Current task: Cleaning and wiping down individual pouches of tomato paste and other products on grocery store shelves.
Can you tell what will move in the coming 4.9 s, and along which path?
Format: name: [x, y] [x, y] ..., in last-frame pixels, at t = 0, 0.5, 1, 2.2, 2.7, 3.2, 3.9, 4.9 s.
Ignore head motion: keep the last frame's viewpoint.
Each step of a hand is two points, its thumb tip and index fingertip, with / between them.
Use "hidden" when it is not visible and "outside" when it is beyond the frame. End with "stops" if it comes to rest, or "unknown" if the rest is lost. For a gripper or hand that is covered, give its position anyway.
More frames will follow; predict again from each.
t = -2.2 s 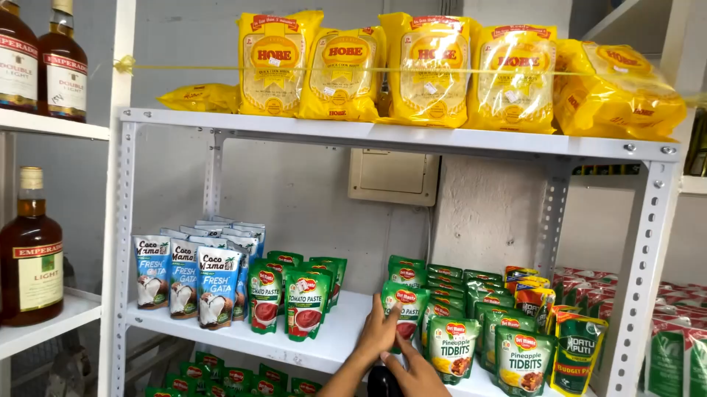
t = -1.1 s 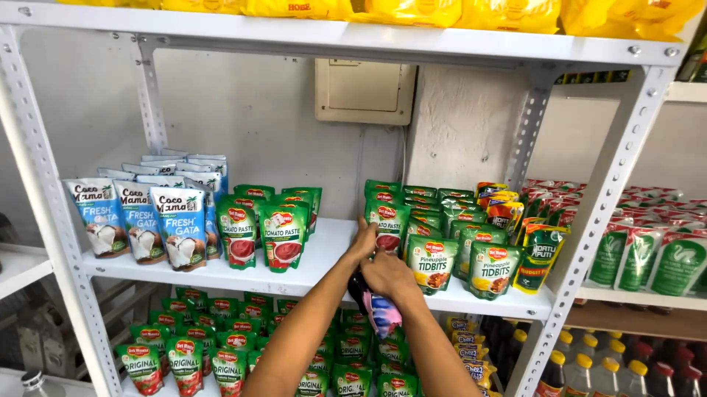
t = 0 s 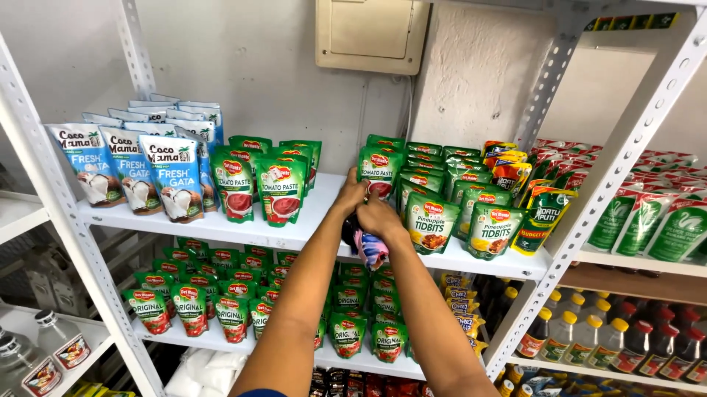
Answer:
pink, blue and black cloth: [366, 243] [354, 336] hidden outside outside outside outside outside
left hand: [366, 179]/[364, 171] [334, 206]/[352, 204] outside unknown
right hand: [360, 205]/[377, 192] [353, 301]/[340, 275] outside outside outside outside outside outside

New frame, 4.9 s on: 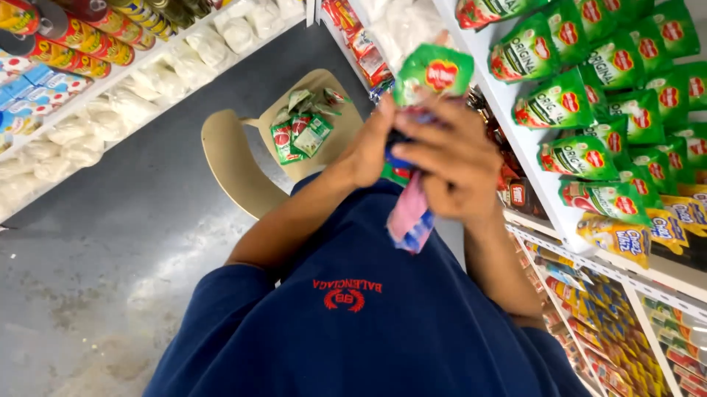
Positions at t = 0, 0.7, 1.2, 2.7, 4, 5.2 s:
green tomato paste pouch: [429, 97] [441, 142] [428, 127] [447, 117] [433, 148] [423, 113]
pink, blue and black cloth: [411, 187] [468, 184] [469, 197] [443, 180] [426, 223] [426, 206]
left hand: [386, 104]/[427, 85] [397, 127]/[457, 116] [390, 135]/[438, 125] [410, 99]/[440, 140] [397, 120]/[436, 117] [391, 101]/[428, 79]
right hand: [424, 160]/[401, 144] [454, 178]/[441, 127] [452, 185]/[445, 128] [448, 125]/[449, 118] [439, 219]/[413, 173] [422, 206]/[425, 183]

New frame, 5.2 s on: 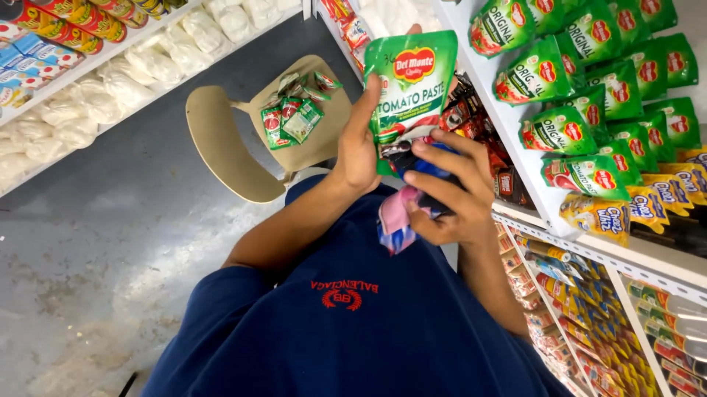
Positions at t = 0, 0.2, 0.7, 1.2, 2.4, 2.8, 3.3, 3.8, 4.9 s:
green tomato paste pouch: [409, 97] [433, 103] [429, 106] [446, 112] [423, 115] [423, 110] [431, 107] [424, 114] [435, 156]
pink, blue and black cloth: [411, 193] [451, 162] [495, 159] [447, 164] [435, 150] [439, 195] [404, 206] [422, 206] [447, 238]
left hand: [375, 84]/[414, 63] [413, 94]/[450, 93] [389, 82]/[433, 60] [427, 94]/[416, 48] [401, 71]/[467, 52] [388, 48]/[473, 42] [396, 50]/[483, 38] [375, 56]/[474, 49] [402, 114]/[463, 107]
right hand: [407, 193]/[409, 169] [432, 176]/[450, 105] [505, 147]/[528, 112] [463, 134]/[485, 101] [450, 145]/[450, 103] [457, 194]/[443, 173] [417, 221]/[404, 201] [435, 209]/[418, 193] [468, 233]/[446, 226]

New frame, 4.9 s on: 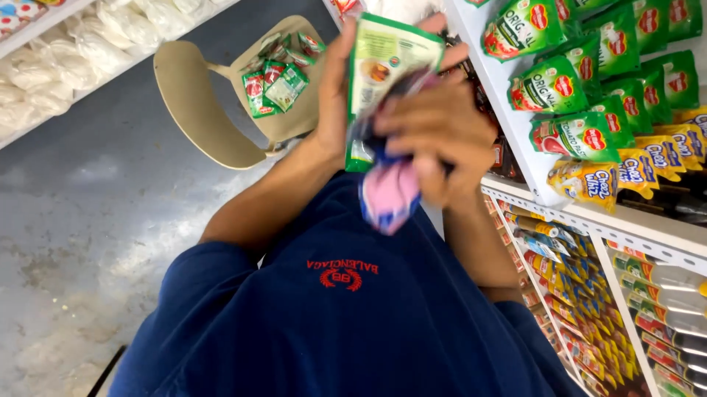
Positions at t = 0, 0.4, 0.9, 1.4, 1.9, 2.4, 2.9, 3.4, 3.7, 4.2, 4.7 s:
green tomato paste pouch: [387, 84] [384, 100] [352, 70] [295, 23] outside outside outside outside outside outside [300, 1]
pink, blue and black cloth: [389, 165] [396, 210] [361, 190] [308, 101] [266, 72] [256, 67] [257, 73] [260, 76] [257, 104] [282, 141] [288, 45]
left hand: [344, 28]/[417, 25] [325, 49]/[415, 16] [292, 26]/outside outside outside outside outside outside outside outside [303, 13]/outside
right hand: [410, 157]/[390, 154] [409, 205]/[399, 212] [368, 189]/[361, 187] [306, 106]/[303, 52] [262, 72]/[260, 19] [255, 70]/[249, 33] [252, 80]/[247, 43] [264, 71]/[277, 26] [275, 80]/[292, 22] [295, 123]/[287, 61] [277, 53]/outside

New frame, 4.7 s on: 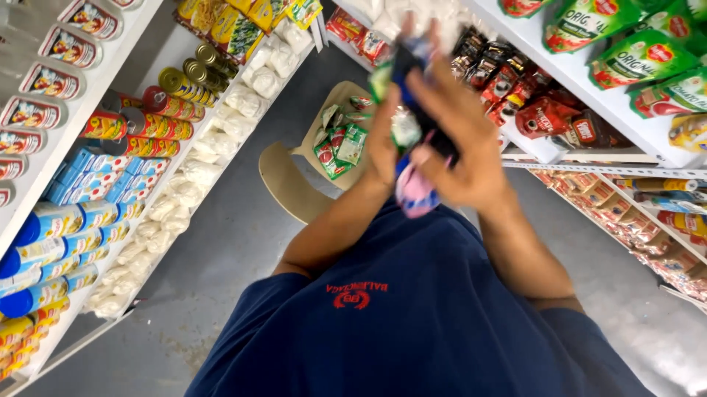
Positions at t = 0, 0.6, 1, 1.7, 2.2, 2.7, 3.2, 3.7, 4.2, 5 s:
green tomato paste pouch: [389, 97] [371, 89] [396, 105] [512, 75] [473, 63] [468, 113] [694, 4] outside outside outside
pink, blue and black cloth: [419, 143] [402, 181] [441, 177] [559, 164] [525, 147] [579, 195] [641, 144] outside outside outside
left hand: [397, 105]/[411, 76] [363, 83]/[370, 21] [398, 116]/[396, 41] [502, 105]/[502, 65] [526, 146]/[485, 82] [445, 123]/[472, 95] outside outside outside outside
right hand: [410, 151]/[416, 81] [411, 178]/[402, 128] [448, 163]/[440, 119] [542, 127]/[568, 64] [515, 156]/[527, 93] [642, 142]/[573, 101] [690, 64]/[704, 37] unknown

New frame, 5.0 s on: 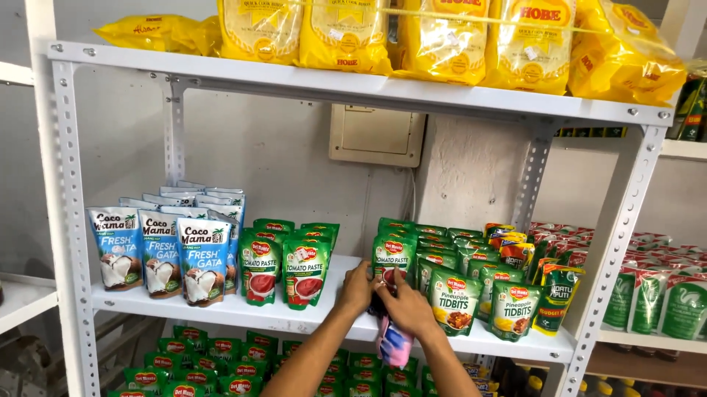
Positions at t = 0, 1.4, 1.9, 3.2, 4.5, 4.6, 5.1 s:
pink, blue and black cloth: [391, 333] outside outside outside outside outside outside
left hand: [374, 280]/[372, 268] outside outside outside outside outside outside
right hand: [378, 286]/[399, 271] outside outside outside outside outside outside

